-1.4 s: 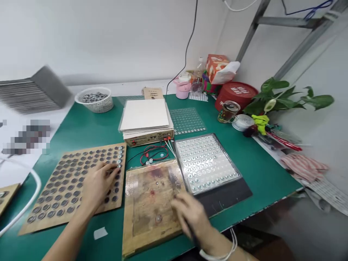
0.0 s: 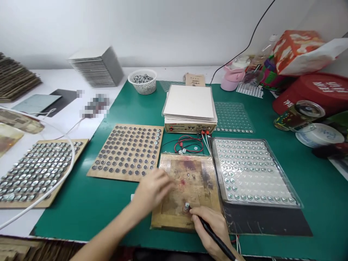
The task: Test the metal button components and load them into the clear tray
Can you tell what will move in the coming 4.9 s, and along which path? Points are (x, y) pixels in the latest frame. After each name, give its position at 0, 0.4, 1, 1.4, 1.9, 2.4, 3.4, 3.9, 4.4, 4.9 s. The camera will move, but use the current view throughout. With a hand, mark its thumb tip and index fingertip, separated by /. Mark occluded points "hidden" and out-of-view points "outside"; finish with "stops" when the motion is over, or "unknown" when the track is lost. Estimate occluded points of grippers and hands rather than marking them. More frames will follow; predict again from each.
black pen-shaped probe with white cable: (215, 238) (236, 251) (309, 181) (299, 187) (309, 191) (218, 231) (259, 218) (211, 226) (251, 193) (219, 232)
round metal button: hidden (159, 142) (184, 210) (189, 209) (188, 209) (189, 209) (207, 203) hidden hidden hidden
round metal button: hidden hidden hidden hidden hidden hidden (159, 137) (170, 165) (186, 207) (187, 208)
left hand: (173, 179)/(172, 181) (158, 144)/(156, 145) (182, 205)/(181, 209) (185, 208)/(186, 210) (185, 209)/(187, 208) (185, 206)/(189, 205) (159, 138)/(156, 140) (182, 202)/(180, 205) (186, 208)/(185, 210) (187, 208)/(186, 209)
right hand: (196, 214)/(189, 215) (228, 209)/(214, 201) (292, 168)/(288, 162) (281, 173)/(276, 168) (288, 172)/(281, 167) (194, 214)/(190, 216) (241, 194)/(230, 189) (203, 203)/(193, 199) (242, 178)/(233, 173) (198, 213)/(194, 215)

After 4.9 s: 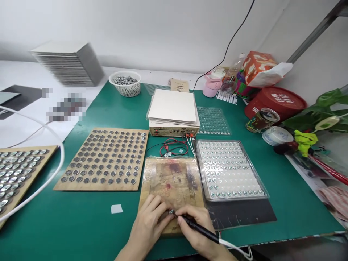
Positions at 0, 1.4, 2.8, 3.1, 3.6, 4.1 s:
black pen-shaped probe with white cable: (202, 230) (232, 190) (199, 240) (181, 239) (237, 190) (240, 220)
round metal button: hidden (143, 138) (174, 213) hidden hidden hidden
round metal button: hidden hidden hidden (145, 134) (147, 135) (172, 213)
left hand: (172, 211)/(172, 212) (144, 139)/(141, 141) (164, 189)/(162, 190) (145, 133)/(146, 134) (150, 139)/(148, 141) (171, 214)/(170, 213)
right hand: (182, 215)/(179, 217) (228, 174)/(221, 170) (182, 219)/(173, 218) (180, 222)/(167, 219) (233, 176)/(225, 173) (212, 193)/(208, 187)

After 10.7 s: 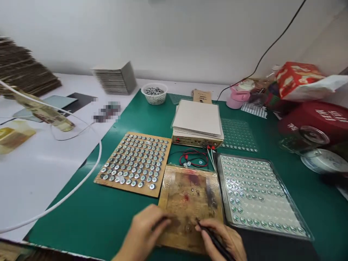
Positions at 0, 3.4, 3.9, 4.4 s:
black pen-shaped probe with white cable: hidden (299, 260) (225, 241) (298, 236)

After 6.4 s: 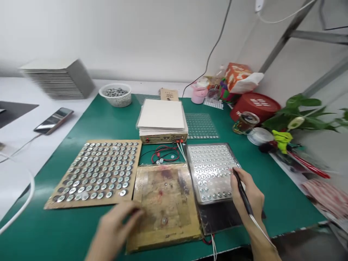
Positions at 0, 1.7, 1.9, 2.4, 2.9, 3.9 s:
black pen-shaped probe with white cable: (244, 196) (247, 184) (254, 201) (189, 230) (186, 226) (166, 229)
left hand: (139, 211)/(137, 212) (101, 180)/(99, 182) (154, 216)/(154, 219) (164, 219)/(165, 217) (89, 175)/(91, 174) (117, 193)/(115, 192)
right hand: (229, 179)/(227, 172) (240, 173)/(235, 169) (230, 180)/(227, 172) (172, 222)/(168, 228) (171, 221)/(168, 226) (166, 230)/(155, 223)

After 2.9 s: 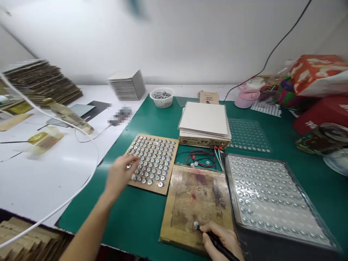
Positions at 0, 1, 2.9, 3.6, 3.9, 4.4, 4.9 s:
black pen-shaped probe with white cable: (222, 247) (201, 239) hidden (228, 258) (227, 256) (221, 249) (282, 250)
left hand: (141, 162)/(141, 162) (160, 185)/(157, 183) (196, 225)/(195, 225) (195, 226)/(194, 225) (195, 225)/(194, 225) (163, 183)/(163, 183) (133, 149)/(128, 149)
right hand: (205, 233)/(201, 237) (202, 240)/(189, 228) unknown

